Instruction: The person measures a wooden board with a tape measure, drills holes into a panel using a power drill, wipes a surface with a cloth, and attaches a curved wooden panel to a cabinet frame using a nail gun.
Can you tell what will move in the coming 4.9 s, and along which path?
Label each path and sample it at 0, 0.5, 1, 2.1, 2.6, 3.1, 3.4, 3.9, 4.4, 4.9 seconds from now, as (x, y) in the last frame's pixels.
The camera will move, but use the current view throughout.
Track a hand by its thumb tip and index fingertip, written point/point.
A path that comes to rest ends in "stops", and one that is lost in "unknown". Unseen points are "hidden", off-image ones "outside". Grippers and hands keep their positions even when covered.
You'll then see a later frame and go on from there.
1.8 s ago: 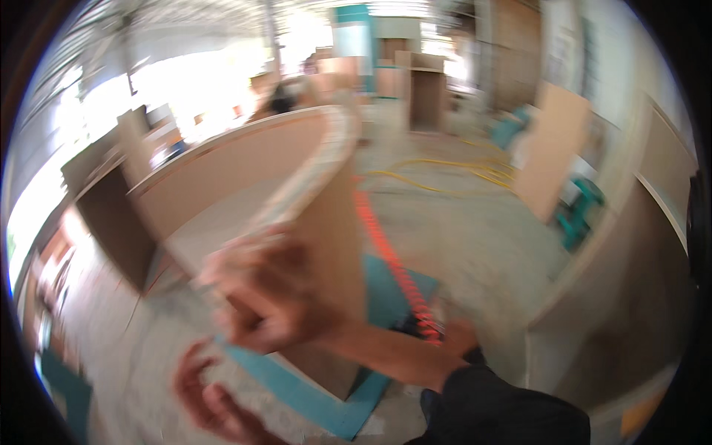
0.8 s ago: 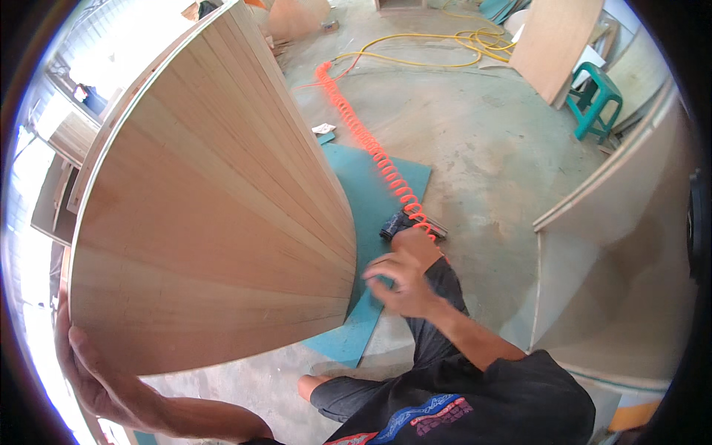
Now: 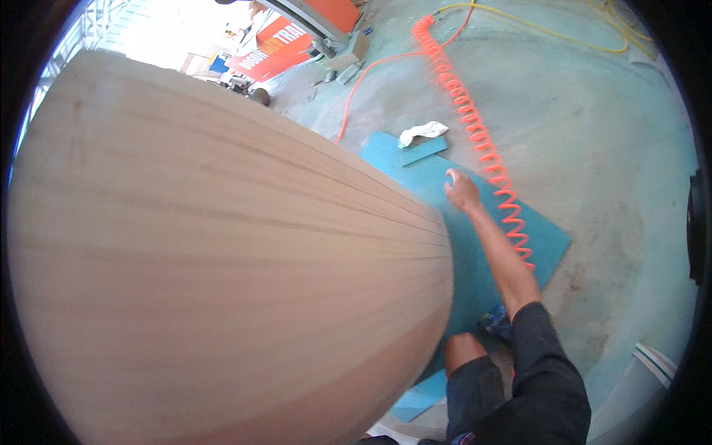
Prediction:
white plastic glue bag: (423, 132) (410, 141) (490, 263) outside outside outside outside outside outside hidden
long wooden strip: hidden hidden hidden (263, 438) outside outside outside outside outside outside
right hand: (448, 184)/(450, 173) (427, 144)/(428, 134) (489, 263)/(484, 245) (438, 418)/(439, 405) (444, 412)/(444, 407) outside/(387, 439) outside outside outside outside

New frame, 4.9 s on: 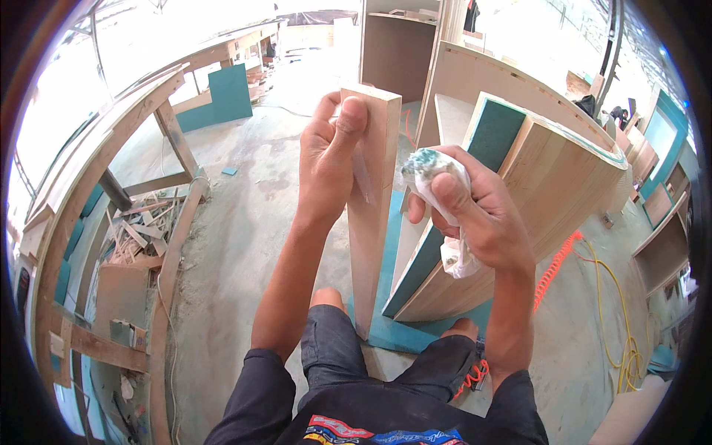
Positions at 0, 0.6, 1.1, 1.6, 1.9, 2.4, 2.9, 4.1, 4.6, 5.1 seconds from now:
white plastic glue bag: (445, 206) (463, 233) (475, 245) (473, 177) (475, 171) (481, 160) (415, 204) (394, 313) (441, 339) (442, 332)
long wooden strip: (370, 211) (375, 215) (392, 205) (389, 209) (391, 210) (391, 212) (377, 208) (278, 215) (267, 261) (233, 252)
left hand: (349, 95)/(370, 91) (356, 102)/(386, 133) (372, 121)/(384, 138) (353, 123)/(393, 130) (364, 124)/(393, 136) (364, 126)/(397, 143) (348, 159)/(378, 178) (157, 77)/(166, 84) (129, 125)/(132, 131) (137, 141)/(148, 146)
right hand: (439, 174)/(417, 176) (464, 218)/(450, 185) (469, 222)/(467, 191) (455, 155)/(444, 141) (446, 138)/(437, 131) (446, 128)/(441, 136) (404, 195)/(405, 179) (386, 315)/(385, 308) (447, 342)/(444, 337) (435, 325)/(434, 321)

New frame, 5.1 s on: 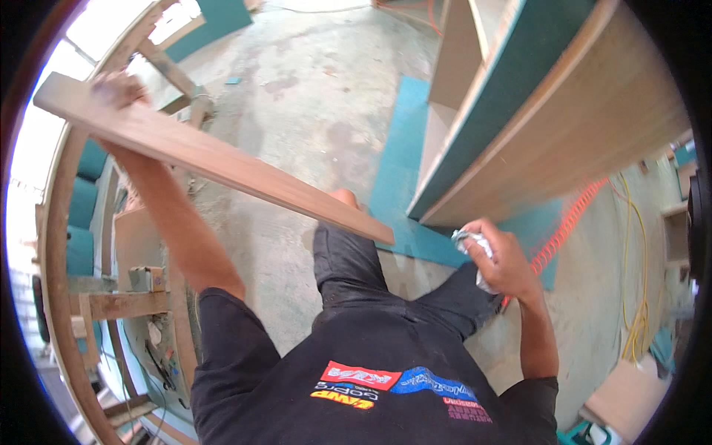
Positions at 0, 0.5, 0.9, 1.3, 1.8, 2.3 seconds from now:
white plastic glue bag: (476, 251) (412, 129) (362, 3) (613, 87) (605, 37) (532, 124)
long wooden strip: (222, 165) (283, 94) (304, 85) (295, 65) (306, 48) (264, 71)
left hand: (94, 93)/(105, 92) (242, 41)/(296, 45) (295, 28)/(321, 57) (284, 24)/(314, 46) (287, 13)/(322, 27) (244, 45)/(279, 29)
right hand: (469, 242)/(467, 235) (370, 101)/(368, 98) outside (607, 38)/(608, 57) (587, 0)/(596, 12) (526, 89)/(527, 94)

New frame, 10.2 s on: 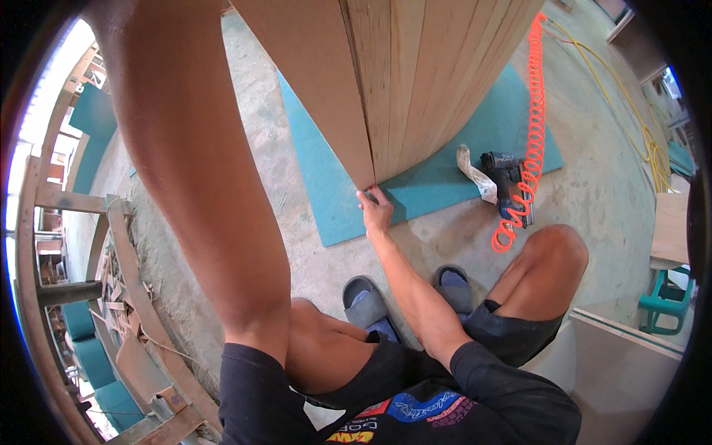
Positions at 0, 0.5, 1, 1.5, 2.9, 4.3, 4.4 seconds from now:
right hand: (355, 193)/(365, 182) (347, 195)/(362, 183) (408, 156)/(411, 145) unknown

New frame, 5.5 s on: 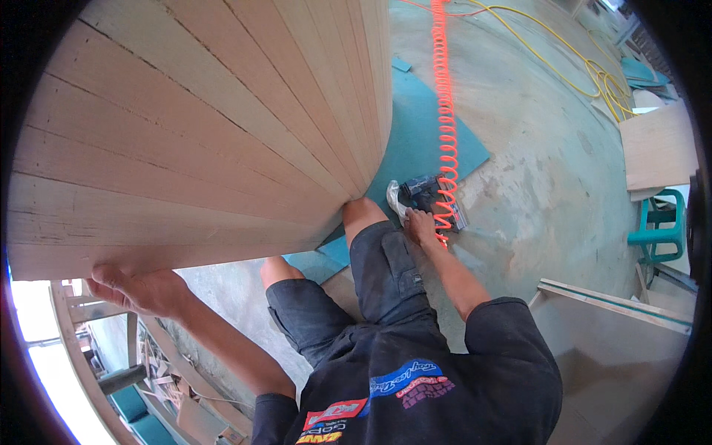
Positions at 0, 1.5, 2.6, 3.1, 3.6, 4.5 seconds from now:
white plastic glue bag: (396, 201) (495, 250) stops
long wooden strip: (167, 245) (147, 263) (160, 223) (158, 219) (158, 215) (155, 227)
blue pneumatic nail gun: (428, 200) (421, 176) (94, 365) (98, 374) (103, 374) (103, 353)
orange coiled air hose: (447, 128) (443, 122) (230, 373) (179, 355) (185, 358) (237, 338)
left hand: (102, 271)/(91, 256) (115, 283)/(108, 266) (134, 211)/(123, 190) (135, 208)/(124, 189) (137, 206)/(126, 191) (128, 216)/(120, 196)
right hand: (406, 222)/(409, 213) (419, 188)/(428, 177) (176, 299)/(116, 257) (170, 303)/(104, 252) (174, 295)/(109, 253) (198, 282)/(136, 215)

